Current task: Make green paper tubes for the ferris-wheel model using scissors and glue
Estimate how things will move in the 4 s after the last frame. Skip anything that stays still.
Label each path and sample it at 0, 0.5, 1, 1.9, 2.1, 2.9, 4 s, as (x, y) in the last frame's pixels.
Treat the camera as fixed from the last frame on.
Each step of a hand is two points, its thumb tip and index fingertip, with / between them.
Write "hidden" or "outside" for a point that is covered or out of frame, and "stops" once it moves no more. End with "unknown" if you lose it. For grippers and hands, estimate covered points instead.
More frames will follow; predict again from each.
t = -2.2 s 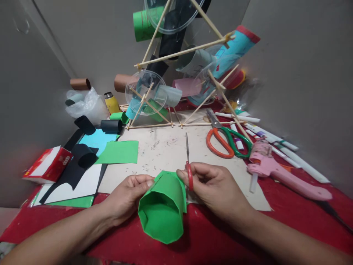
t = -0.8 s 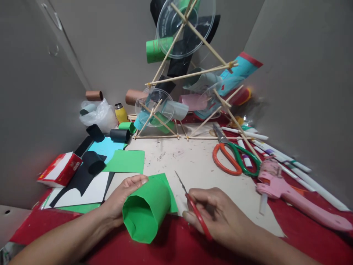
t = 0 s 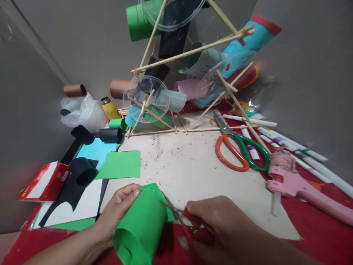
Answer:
green paper tube with base: (142, 225) (140, 224) (142, 225) (147, 230) (146, 231) (147, 235) (149, 238)
small red-handled scissors: (183, 219) (182, 220) (185, 222) (193, 223) (192, 224) (191, 226) (187, 229)
left hand: (140, 191)/(142, 198) (141, 192)/(143, 197) (141, 192)/(142, 198) (143, 197)/(149, 205) (142, 198)/(148, 208) (144, 198)/(148, 210) (143, 199)/(147, 211)
right hand: (189, 237)/(203, 243) (196, 239)/(208, 241) (189, 236)/(207, 246) (193, 250)/(215, 249) (185, 246)/(213, 246) (183, 254)/(215, 250) (173, 257)/(212, 255)

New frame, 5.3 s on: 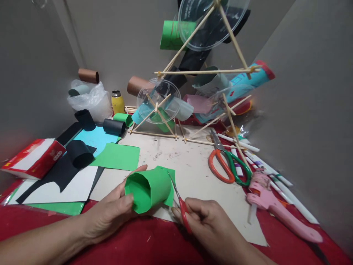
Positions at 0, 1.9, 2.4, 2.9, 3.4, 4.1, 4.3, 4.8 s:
green paper tube with base: (149, 189) (147, 199) (145, 198) (145, 202) (144, 202) (144, 202) (144, 199) (146, 193)
small red-handled scissors: (181, 202) (182, 208) (182, 209) (181, 209) (181, 210) (182, 211) (182, 210) (183, 206)
left hand: (132, 195)/(145, 168) (140, 211)/(153, 177) (138, 197)/(149, 174) (138, 199)/(149, 174) (137, 193)/(147, 170) (137, 189)/(145, 166) (131, 185)/(142, 163) (132, 191)/(143, 166)
right hand: (171, 210)/(194, 227) (167, 221)/(194, 235) (166, 220)/(195, 234) (164, 224)/(198, 233) (167, 225)/(195, 238) (168, 225)/(195, 238) (168, 222)/(195, 237) (169, 218)/(195, 231)

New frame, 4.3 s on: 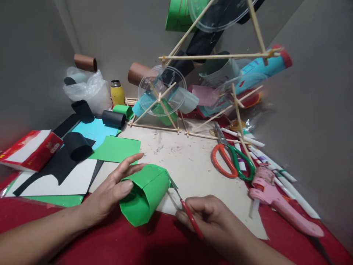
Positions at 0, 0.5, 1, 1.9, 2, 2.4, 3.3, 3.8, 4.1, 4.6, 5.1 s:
green paper tube with base: (145, 194) (147, 188) (147, 194) (145, 195) (145, 195) (145, 198) (144, 201) (145, 202) (150, 189) (149, 194) (149, 195)
left hand: (131, 179)/(143, 157) (132, 186)/(144, 160) (135, 193)/(149, 164) (134, 187)/(149, 164) (133, 185)/(148, 163) (134, 189)/(149, 164) (137, 193)/(151, 166) (134, 190)/(150, 165) (131, 179)/(149, 162) (137, 199)/(151, 166) (138, 199)/(153, 168)
right hand: (170, 217)/(196, 231) (171, 213)/(197, 225) (168, 216)/(195, 228) (168, 221)/(200, 230) (168, 220)/(201, 230) (169, 224)/(202, 230) (169, 226)/(202, 234) (169, 223)/(202, 232) (170, 215)/(203, 225) (168, 217)/(201, 226) (170, 217)/(200, 227)

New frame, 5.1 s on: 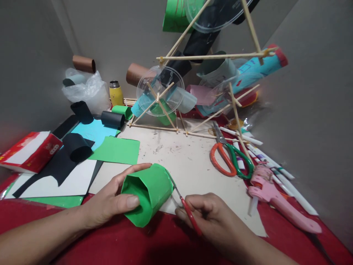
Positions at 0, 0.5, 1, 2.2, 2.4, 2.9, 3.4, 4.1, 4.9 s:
green paper tube with base: (148, 194) (147, 198) (145, 195) (146, 188) (147, 192) (147, 194) (145, 200) (144, 198) (147, 194)
left hand: (137, 198)/(152, 167) (137, 202)/(152, 168) (137, 192)/(149, 165) (135, 192)/(146, 159) (137, 197)/(149, 163) (136, 201)/(149, 164) (138, 209)/(151, 166) (132, 195)/(148, 161) (138, 204)/(149, 164)
right hand: (169, 215)/(200, 226) (168, 220)/(201, 228) (169, 219)/(196, 229) (169, 212)/(198, 225) (167, 215)/(197, 224) (171, 215)/(198, 228) (168, 223)/(202, 228) (170, 221)/(204, 228) (167, 218)/(200, 224)

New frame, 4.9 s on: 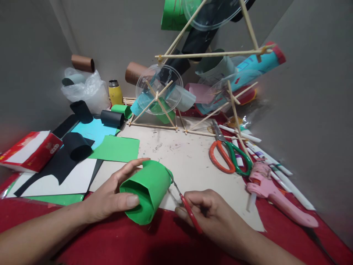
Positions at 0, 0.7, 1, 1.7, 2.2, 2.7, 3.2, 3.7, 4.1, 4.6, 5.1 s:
left hand: (138, 200)/(149, 161) (138, 199)/(150, 161) (137, 197)/(148, 160) (136, 195)/(148, 159) (134, 199)/(148, 159) (139, 203)/(149, 163) (138, 203)/(150, 165) (139, 203)/(151, 164) (142, 208)/(155, 166) (133, 199)/(151, 162) (137, 202)/(149, 165)
right hand: (167, 214)/(199, 220) (168, 218)/(201, 223) (170, 216)/(202, 223) (170, 218)/(201, 224) (169, 210)/(198, 222) (168, 211)/(197, 221) (167, 214)/(198, 221) (169, 213)/(198, 224) (169, 215)/(201, 222) (169, 207)/(200, 218) (168, 208)/(198, 218)

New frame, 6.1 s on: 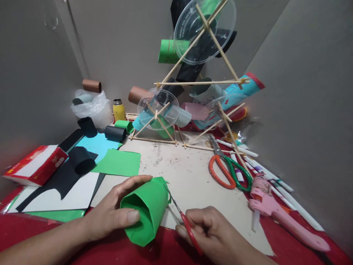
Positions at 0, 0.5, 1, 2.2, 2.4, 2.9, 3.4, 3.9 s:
green paper tube with base: (146, 211) (145, 213) (148, 201) (148, 209) (148, 209) (147, 213) (147, 218) (147, 224)
left hand: (139, 216)/(152, 179) (137, 216)/(151, 180) (134, 211)/(148, 173) (137, 217)/(151, 178) (138, 216)/(151, 177) (138, 218)/(153, 178) (139, 221)/(154, 179) (140, 233)/(156, 182)
right hand: (169, 229)/(203, 239) (169, 234)/(202, 241) (171, 224)/(204, 235) (171, 230)/(204, 238) (171, 231)/(206, 239) (171, 232)/(204, 240) (174, 237)/(203, 244) (178, 236)/(202, 245)

